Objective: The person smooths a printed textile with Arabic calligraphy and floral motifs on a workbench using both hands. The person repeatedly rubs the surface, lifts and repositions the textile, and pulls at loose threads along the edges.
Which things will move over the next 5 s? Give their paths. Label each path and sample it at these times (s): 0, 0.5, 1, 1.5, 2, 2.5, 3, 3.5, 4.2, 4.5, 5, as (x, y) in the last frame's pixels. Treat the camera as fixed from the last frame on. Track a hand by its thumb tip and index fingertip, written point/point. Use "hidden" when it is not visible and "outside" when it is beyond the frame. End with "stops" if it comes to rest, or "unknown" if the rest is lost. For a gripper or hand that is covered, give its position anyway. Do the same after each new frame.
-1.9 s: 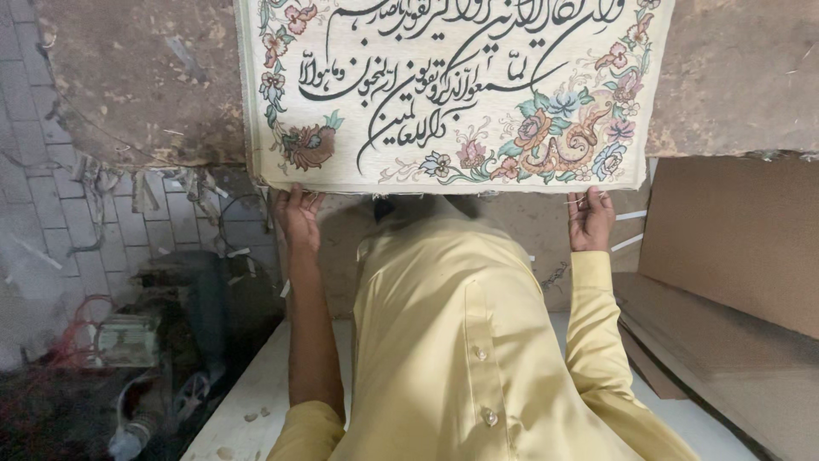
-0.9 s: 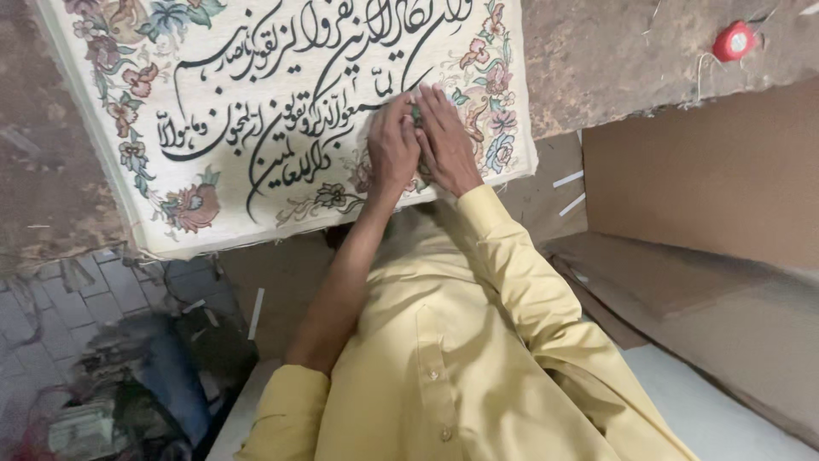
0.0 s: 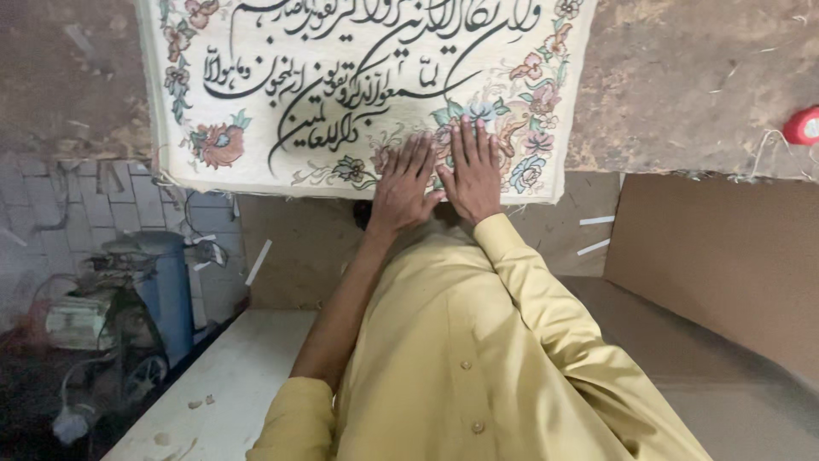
cream textile with Arabic calligraphy and floral border: (365, 64) (370, 60) (374, 48) (361, 54) (353, 30) (357, 28) (350, 38) (344, 39) (349, 37) stops
left hand: (440, 191)/(429, 144) (389, 174)/(347, 128) (254, 156)/(193, 130) (350, 145)/(324, 107) (454, 132)/(458, 103) (446, 132)/(454, 102) (441, 135)/(447, 107) (439, 136)/(445, 109) (439, 140)/(445, 112) (438, 142)/(444, 114) (430, 136)/(422, 114)
right hand: (439, 168)/(457, 127) (444, 165)/(468, 123) (446, 162)/(471, 119) (463, 158)/(497, 117) (464, 170)/(463, 127) (516, 109)/(552, 61) (503, 97)/(508, 33) (481, 46)/outside outside (478, 63)/outside (455, 158)/(429, 109)

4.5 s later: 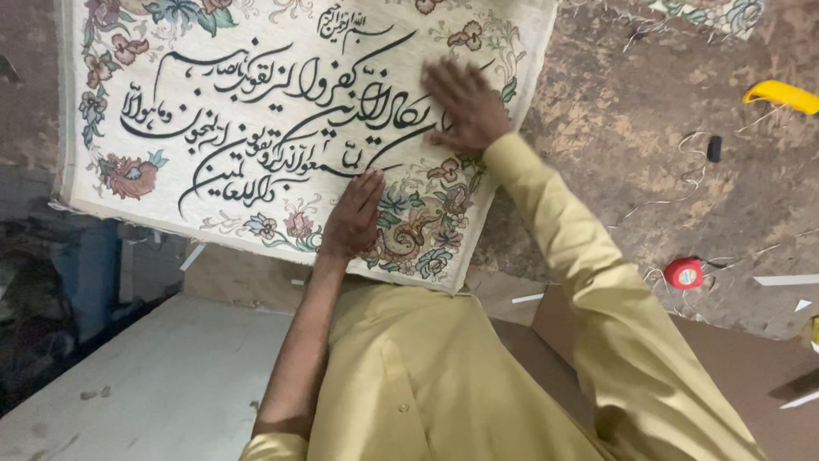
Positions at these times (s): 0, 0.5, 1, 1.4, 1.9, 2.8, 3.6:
cream textile with Arabic calligraphy and floral border: (294, 96) (297, 98) (300, 98) (298, 95) (302, 101) (302, 101) (313, 95)
left hand: (372, 205)/(381, 181) (365, 198)/(361, 176) (356, 207)/(337, 183) (324, 205)/(322, 177) (301, 186)/(270, 162) (290, 195)/(275, 164) (243, 175)/(232, 155)
right hand: (421, 143)/(420, 76) (384, 225)/(367, 174) (396, 72)/outside (372, 163)/(371, 97) (367, 195)/(339, 148) (344, 135)/(315, 78) (304, 68)/(285, 2)

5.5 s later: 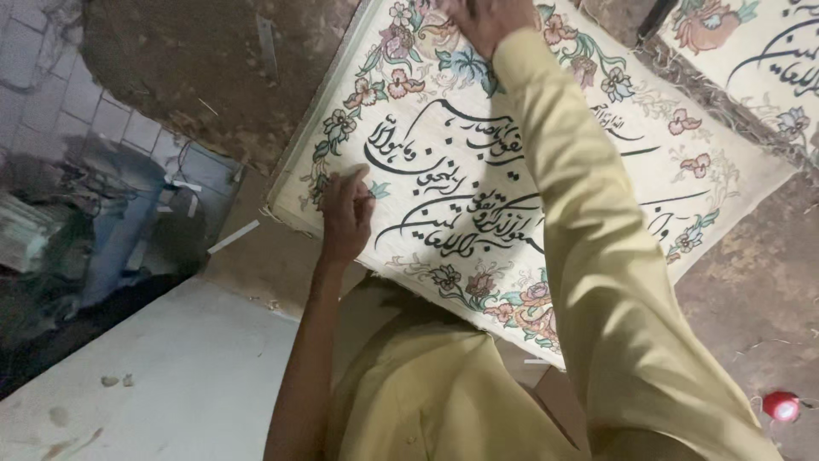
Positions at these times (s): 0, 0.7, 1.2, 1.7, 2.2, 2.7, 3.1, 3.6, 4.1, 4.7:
cream textile with Arabic calligraphy and floral border: (509, 160) (514, 154) (507, 160) (504, 154) (506, 145) (510, 146) (503, 132) (518, 141) (521, 147) (528, 155)
left hand: (373, 200)/(365, 170) (365, 205)/(363, 190) (356, 226)/(359, 213) (345, 213)/(346, 186) (342, 213)/(328, 168) (344, 218)/(327, 171) (344, 206)/(317, 159) (444, 220)/(435, 167) (444, 188)/(423, 134) (432, 214)/(421, 161)
right hand: (444, 17)/(474, 3) outside (397, 126)/(382, 64) unknown

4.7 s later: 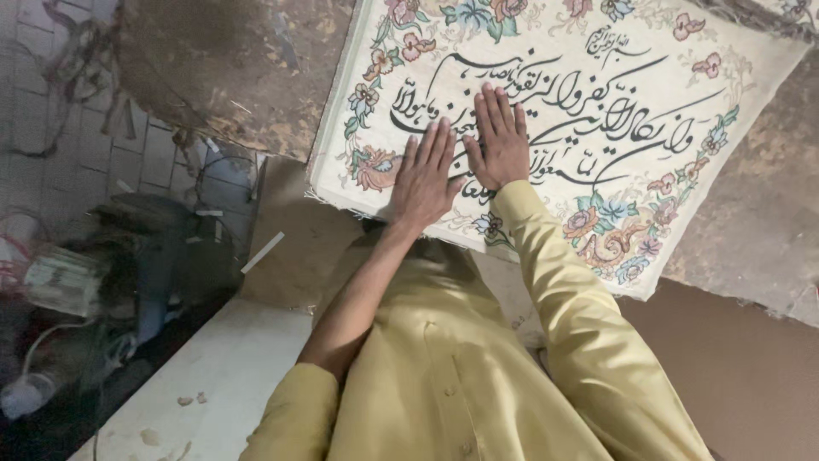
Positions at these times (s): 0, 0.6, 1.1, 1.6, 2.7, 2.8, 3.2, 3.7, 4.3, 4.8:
cream textile with Arabic calligraphy and floral border: (544, 96) (548, 98) (545, 107) (526, 144) (526, 143) (526, 143) (530, 132) (533, 84) (524, 89) (532, 92)
left hand: (461, 175)/(441, 126) (438, 220)/(427, 172) (353, 199)/(344, 187) (379, 196)/(373, 185) (334, 173)/(334, 164) (334, 173)/(333, 164) (339, 188)/(329, 174) (469, 88)/(426, 54) (394, 181)/(347, 154) (345, 196)/(335, 185)
right hand: (466, 138)/(481, 94) (462, 135)/(478, 91) (473, 149)/(485, 128) (446, 225)/(449, 216) (446, 218)/(459, 203) (447, 218)/(460, 203) (438, 236)/(433, 238) (475, 125)/(481, 85) stops

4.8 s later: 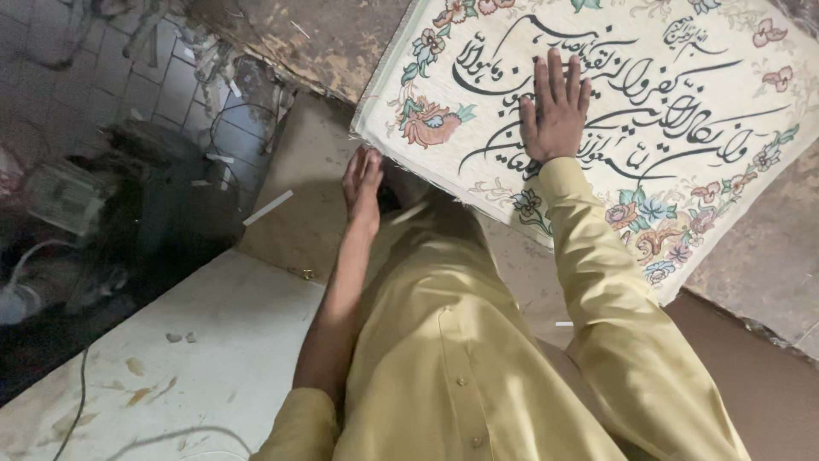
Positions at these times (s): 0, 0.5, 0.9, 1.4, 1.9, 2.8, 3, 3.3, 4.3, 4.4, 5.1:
cream textile with Arabic calligraphy and floral border: (595, 77) (593, 108) (566, 131) (557, 139) (549, 146) (538, 131) (538, 133) (535, 127) (534, 124) (535, 121) (562, 94)
left hand: (380, 154)/(370, 142) (417, 164)/(407, 145) (432, 169)/(427, 153) (461, 187)/(462, 177) (477, 195)/(476, 179) (512, 211)/(511, 197) (528, 230)/(526, 211) (540, 228)/(537, 211) (570, 247)/(567, 238) (567, 252)/(563, 242) (578, 227)/(607, 170)
right hand: (524, 99)/(540, 59) (492, 164)/(493, 161) (471, 198)/(483, 185) (468, 192)/(485, 179) (491, 203)/(505, 195) (525, 226)/(536, 223) (536, 229)/(548, 220) (539, 233)/(548, 230) (567, 249)/(573, 239) (575, 255)/(578, 244) (572, 253)/(573, 250)

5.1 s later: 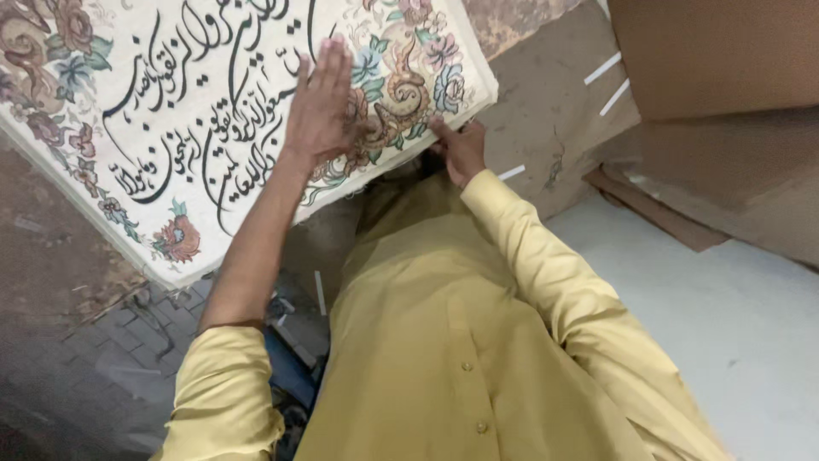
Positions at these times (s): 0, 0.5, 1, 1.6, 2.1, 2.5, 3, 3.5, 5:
cream textile with Arabic calligraphy and floral border: (224, 77) (221, 65) (217, 59) (214, 51) (212, 51) (208, 60) (209, 58) (209, 59) (217, 63)
left hand: (378, 120)/(344, 47) (385, 159)/(367, 87) (409, 178)/(398, 112) (459, 158)/(444, 76) (456, 159)/(477, 98) (368, 142)/(359, 93) (375, 144)/(364, 95) (376, 137)/(364, 91) (287, 111)/(273, 83)
right hand: (433, 119)/(436, 112) (456, 113)/(455, 108) (471, 106)/(465, 102) (521, 82)/(464, 98) (496, 93)/(464, 97) (459, 106)/(462, 103) (463, 99)/(458, 93) (469, 76)/(474, 71) outside

